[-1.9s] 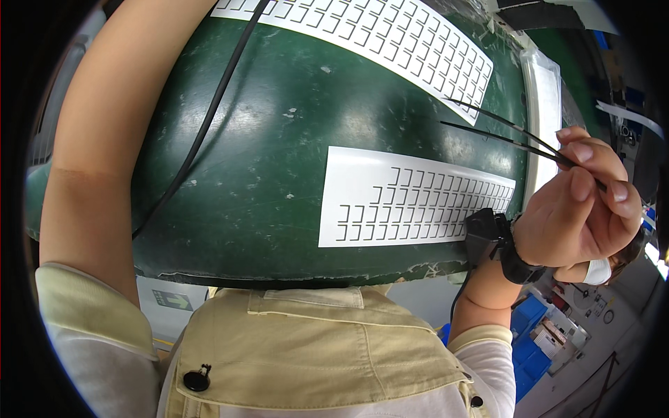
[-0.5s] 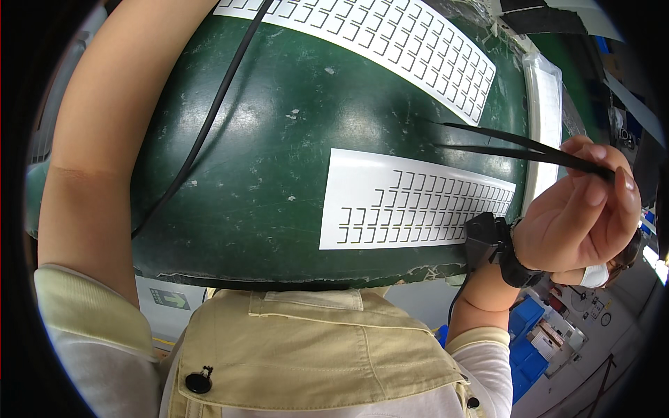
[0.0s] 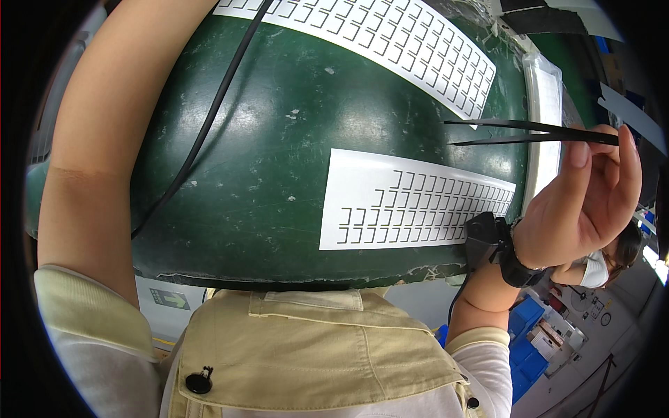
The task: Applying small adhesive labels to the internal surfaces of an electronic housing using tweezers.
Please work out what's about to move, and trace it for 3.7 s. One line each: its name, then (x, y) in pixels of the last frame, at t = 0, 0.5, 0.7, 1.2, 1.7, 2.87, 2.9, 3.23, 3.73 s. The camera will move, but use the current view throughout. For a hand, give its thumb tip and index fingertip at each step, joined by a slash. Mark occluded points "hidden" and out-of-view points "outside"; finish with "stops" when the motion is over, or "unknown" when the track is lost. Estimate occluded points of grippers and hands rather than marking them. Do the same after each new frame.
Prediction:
black tweezers: (538, 132) (535, 132) (533, 124) (526, 165) (539, 153) (539, 154) (541, 153) (534, 143) (513, 127)
right hand: (579, 141)/(620, 114) (556, 140)/(616, 114) (563, 134)/(616, 104) (515, 187)/(550, 180) (524, 161)/(563, 169) (551, 161)/(579, 160) (545, 159)/(575, 155) (539, 153)/(571, 140) (550, 154)/(575, 134)

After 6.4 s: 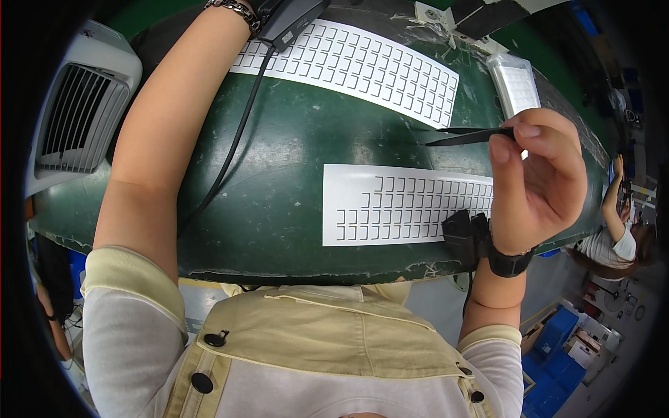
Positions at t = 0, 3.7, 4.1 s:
black tweezers: (479, 135) (483, 158) (480, 166)
right hand: (490, 143)/(518, 128) (534, 201)/(537, 166) (562, 237)/(533, 194)

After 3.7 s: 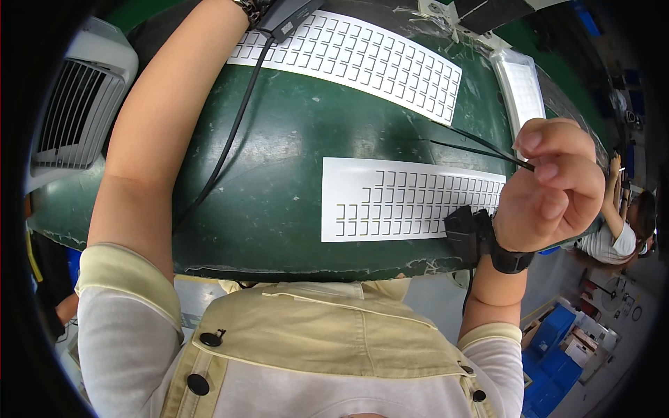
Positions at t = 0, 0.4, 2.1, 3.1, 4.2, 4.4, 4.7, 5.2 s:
black tweezers: (491, 149) (488, 158) (463, 139) (413, 101) (436, 211) (431, 210) (427, 209) (439, 219)
black plastic housing: hidden hidden hidden hidden (285, 191) (301, 210) stops
right hand: (544, 195)/(545, 160) (571, 233)/(541, 189) (458, 150)/(466, 136) (413, 133)/(431, 111) (409, 209)/(436, 199) (404, 206)/(433, 195) (404, 205)/(434, 195) (422, 216)/(444, 202)

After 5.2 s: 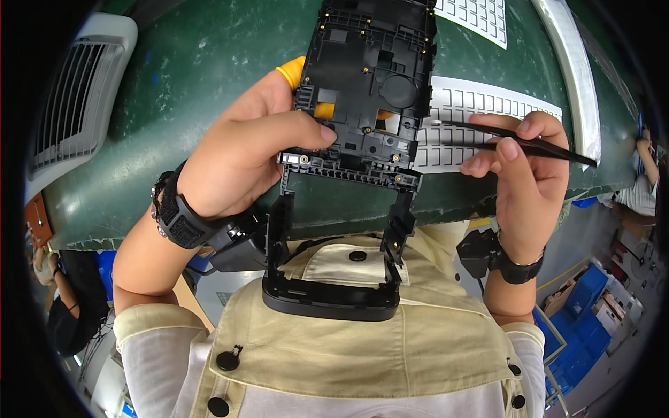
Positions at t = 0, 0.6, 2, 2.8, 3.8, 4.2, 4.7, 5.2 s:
black tweezers: (517, 144) (513, 180) (504, 130) (462, 91) (449, 85) stops
black plastic housing: (355, 141) (343, 143) (347, 145) (359, 127) (355, 123) (353, 122) (350, 121) hidden
small black adhesive label: hidden hidden (425, 142) (343, 124) (334, 121) (342, 116) (335, 113) (340, 117)
left hand: (320, 137)/(351, 71) (292, 128)/(330, 75) (298, 139)/(333, 71) (337, 202)/(344, 18) unknown
right hand: (499, 141)/(519, 125) (486, 180)/(509, 155) (507, 117)/(525, 112) (457, 67)/(480, 49) (446, 57)/(472, 44) (459, 55)/(482, 49) (454, 51)/(480, 45) (459, 57)/(478, 46)

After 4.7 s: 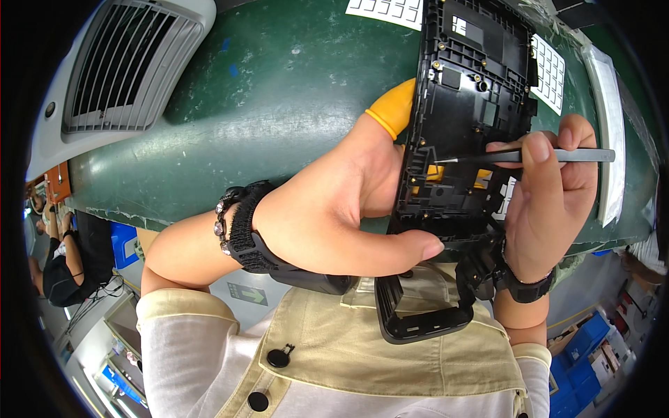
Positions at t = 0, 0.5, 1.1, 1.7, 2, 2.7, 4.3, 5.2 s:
black tweezers: (526, 156) (525, 158) (524, 158) (524, 157) (522, 156) (518, 154) (595, 85) (558, 174)

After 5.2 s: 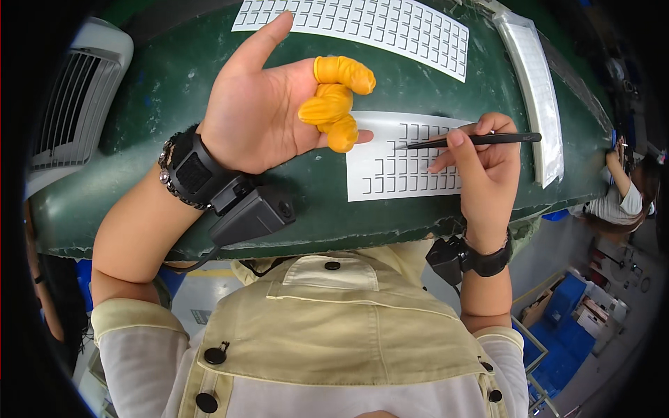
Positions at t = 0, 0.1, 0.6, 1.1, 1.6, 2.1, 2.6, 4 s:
black tweezers: (468, 140) (470, 140) (538, 95) (527, 53) (478, 69) (470, 70) (469, 74) (543, 69)
small black adhesive label: (402, 149) (404, 148) (495, 90) (443, 87) (393, 90) (378, 98) (377, 104) hidden
left hand: (290, 16)/(372, 78) (291, 15)/(373, 81) (294, 17)/(376, 79) (312, 46)/(375, 98) (332, 67)/(379, 100) (336, 74)/(378, 101) (339, 77)/(378, 102) outside
right hand: (454, 133)/(475, 127) (455, 132)/(476, 127) (559, 84)/(543, 79) (533, 46)/(528, 46) (483, 56)/(489, 54) (472, 59)/(482, 55) (470, 64)/(478, 59) (552, 60)/(542, 56)

